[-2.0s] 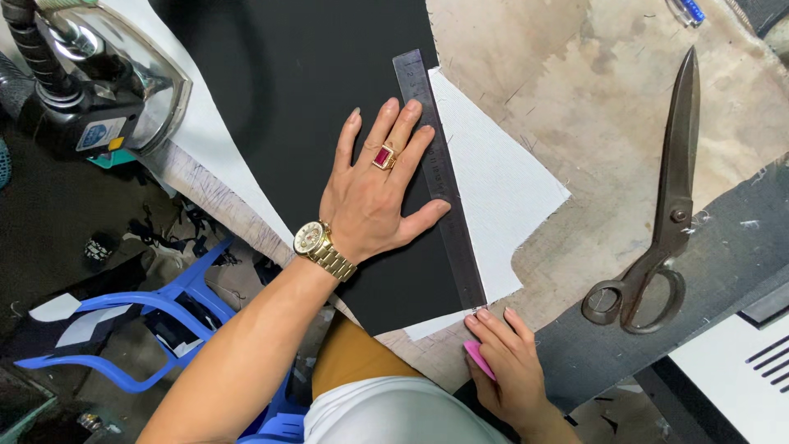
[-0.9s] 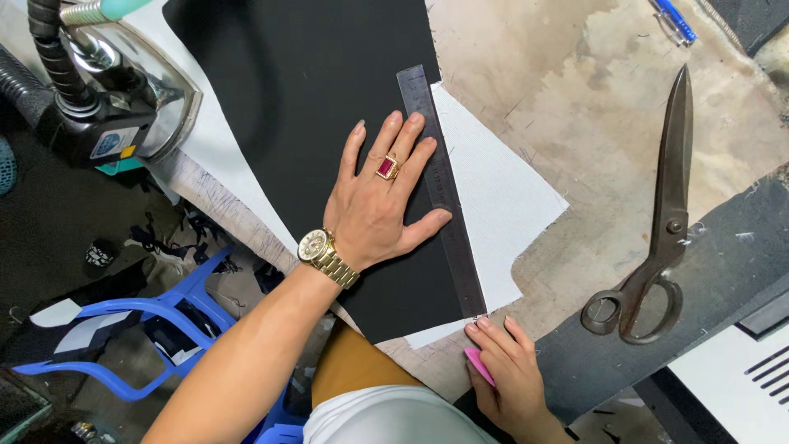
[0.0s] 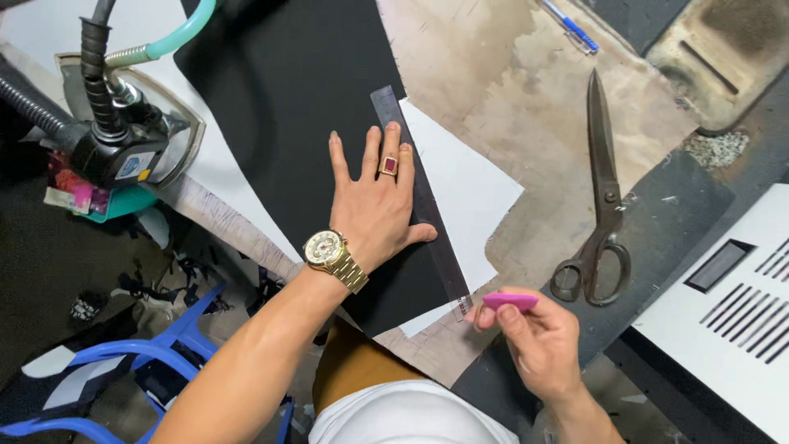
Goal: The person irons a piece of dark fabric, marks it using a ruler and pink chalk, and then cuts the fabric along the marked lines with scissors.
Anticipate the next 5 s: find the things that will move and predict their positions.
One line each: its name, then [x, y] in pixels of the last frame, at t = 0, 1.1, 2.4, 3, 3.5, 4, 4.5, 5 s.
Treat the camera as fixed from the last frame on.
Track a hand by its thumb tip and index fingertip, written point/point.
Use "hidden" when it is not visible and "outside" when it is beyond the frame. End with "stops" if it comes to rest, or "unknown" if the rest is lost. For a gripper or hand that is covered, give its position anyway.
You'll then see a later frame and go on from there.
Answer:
pink tailor's chalk: [509, 301] [504, 265] [498, 266] [455, 154] [416, 85] [414, 88] [417, 99] [426, 133]
right hand: [501, 314]/[491, 295] [482, 260]/[493, 253] [484, 266]/[498, 256] [463, 158]/[468, 130] [413, 92]/[418, 79] [416, 96]/[423, 73] [420, 107]/[419, 97] [427, 141]/[427, 126]

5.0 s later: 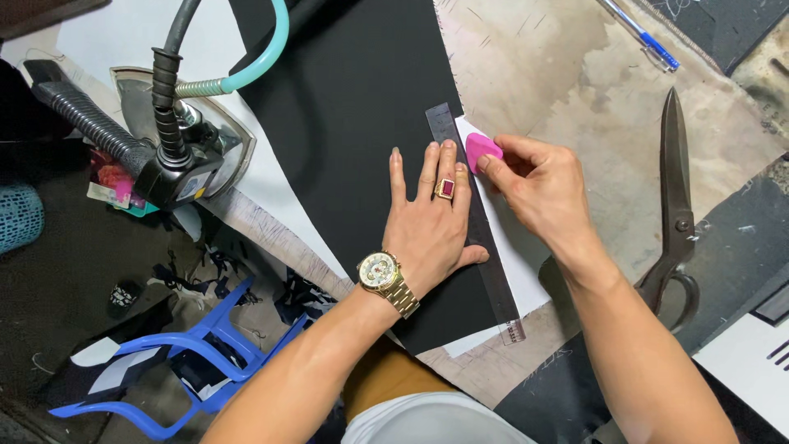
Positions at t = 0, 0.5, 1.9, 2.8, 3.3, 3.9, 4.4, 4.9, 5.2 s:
pink tailor's chalk: [482, 152] [498, 178] [484, 139] [521, 317] [524, 283] [493, 196] [516, 270] [512, 251] [514, 251]
left hand: [486, 260]/[461, 168] [486, 259]/[459, 169] [485, 257]/[460, 163] [479, 255]/[466, 196] [497, 303]/[469, 216] stops
right hand: [483, 160]/[483, 145] [495, 184]/[500, 167] [479, 144]/[493, 165] [517, 321]/[526, 316] [520, 288]/[530, 273] [489, 195]/[492, 181] [515, 270]/[516, 258] [510, 248]/[513, 235] [511, 252]/[514, 238]

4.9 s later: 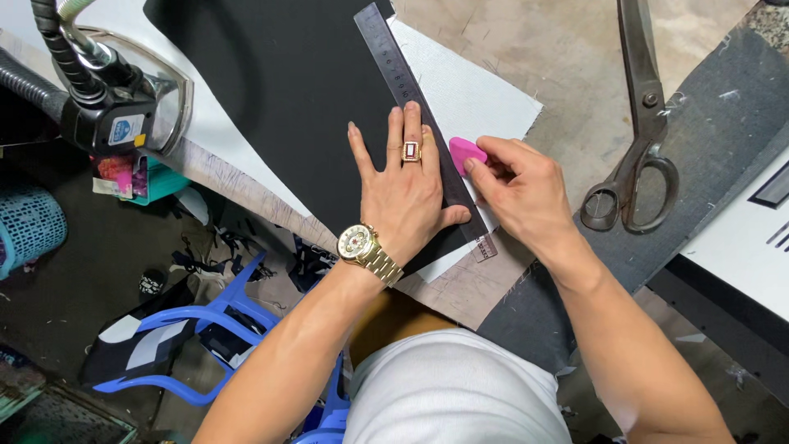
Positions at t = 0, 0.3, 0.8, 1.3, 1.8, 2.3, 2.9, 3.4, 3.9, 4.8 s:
clear ruler: [432, 131] [433, 131] [430, 136] [444, 141] [585, 102] stops
pink tailor's chalk: [465, 154] [467, 155] [499, 234] [527, 305] [533, 287] [528, 299] stops
large metal scissors: [648, 106] [648, 106] [648, 106] [648, 106] [648, 106] [646, 115] [632, 221] [536, 308] [516, 284] [517, 271]
black fabric panel: [296, 68] [296, 68] [296, 68] [296, 68] [296, 68] [296, 68] [296, 68] [296, 68] [296, 68] [349, 148]
left hand: [468, 220]/[425, 131] [469, 221]/[426, 131] [468, 221]/[425, 132] [484, 219]/[443, 123] [534, 208]/[539, 171] [363, 245]/[370, 238] [428, 251]/[428, 241] [426, 256]/[425, 245] [441, 237]/[455, 245] [441, 236]/[454, 241]
right hand: [472, 159]/[473, 144] [473, 163]/[475, 148] [503, 243]/[499, 232] [531, 314]/[526, 295] [540, 287]/[554, 261] [597, 193]/[603, 167] [603, 259]/[612, 277] [561, 374]/[543, 367] [537, 362]/[528, 349] [536, 362]/[535, 329]

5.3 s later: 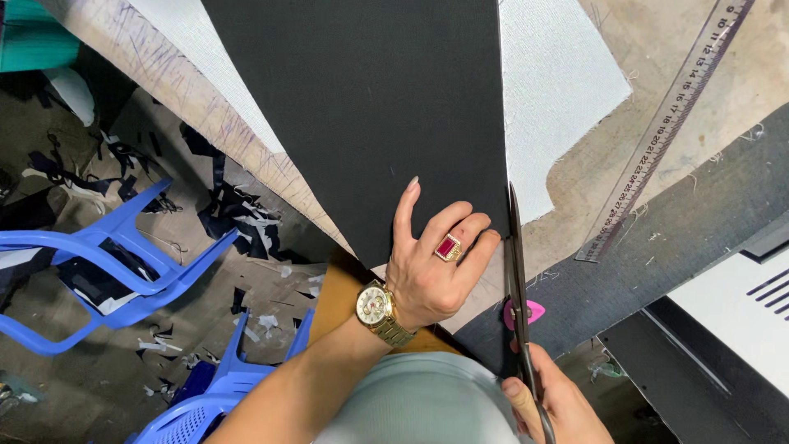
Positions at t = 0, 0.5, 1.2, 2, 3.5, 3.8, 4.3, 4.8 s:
large metal scissors: [517, 280] [518, 282] [519, 282] [517, 271] [518, 234] [521, 206] [520, 197] [521, 166]
black fabric panel: [376, 86] [378, 91] [376, 81] [368, 74] [354, 18] outside outside outside
left hand: [477, 233]/[486, 237] [484, 233]/[489, 237] [481, 230]/[487, 235] [483, 226]/[491, 231] [477, 225]/[487, 239] [482, 235]/[489, 244] [483, 242]/[490, 243] [492, 239]/[479, 251]
right hand: [508, 381]/[500, 351] [506, 380]/[504, 352] [507, 384]/[503, 357] [499, 367]/[497, 325] [508, 342]/[495, 308] [508, 316]/[504, 302] [501, 307]/[497, 295] [508, 280]/[491, 258]

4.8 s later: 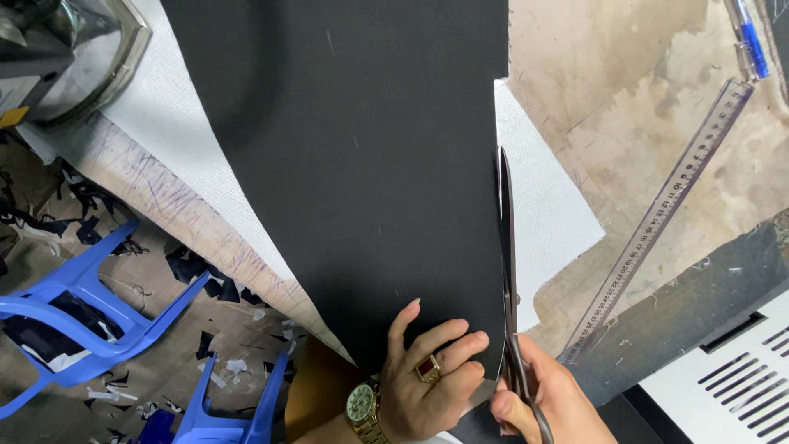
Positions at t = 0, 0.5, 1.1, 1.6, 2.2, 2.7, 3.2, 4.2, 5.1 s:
large metal scissors: [510, 296] [513, 291] [512, 270] [512, 272] [507, 267] [553, 312] [579, 260] [578, 254] [582, 252]
black fabric panel: [355, 130] [355, 124] [340, 103] [341, 101] [335, 99] [300, 226] [176, 393] [190, 338] [183, 315]
left hand: [485, 366]/[474, 376] [484, 368]/[475, 375] [479, 372]/[473, 376] [470, 377]/[468, 379] [467, 372]/[466, 376] outside [370, 326]/[384, 306] [382, 335]/[392, 323] [380, 333]/[392, 322]
right hand: [498, 396]/[478, 354] [493, 389]/[479, 359] [490, 368]/[473, 334] [481, 357]/[470, 332] [489, 360]/[475, 349] [569, 425]/[543, 377] [593, 403]/[578, 341] [620, 373]/[597, 312] [623, 365]/[604, 303]

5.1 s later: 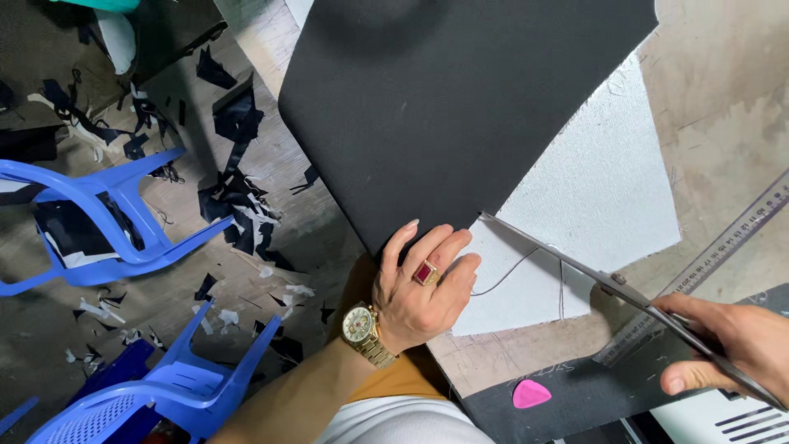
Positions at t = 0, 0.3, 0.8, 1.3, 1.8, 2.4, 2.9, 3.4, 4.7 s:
large metal scissors: [613, 285] [613, 284] [661, 288] [769, 260] [745, 233] [766, 216] stops
black fabric panel: [438, 111] [440, 108] [440, 114] [513, 166] [513, 166] [513, 166] [561, 193] [573, 172] [573, 172]
thin fabric strip: [549, 248] [549, 248] [549, 248] [556, 263] hidden hidden hidden hidden hidden
left hand: [463, 264]/[473, 260] [465, 265]/[473, 260] [486, 270]/[500, 257] [476, 304]/[475, 307] [494, 426]/[480, 406] [398, 320]/[405, 320] outside/[141, 9] outside outside
right hand: [658, 377]/[646, 320] [656, 377]/[646, 324] [698, 397]/[696, 333] [729, 310]/[732, 339] [700, 314]/[711, 320] [568, 149]/[613, 142] [604, 283]/[652, 304] outside outside

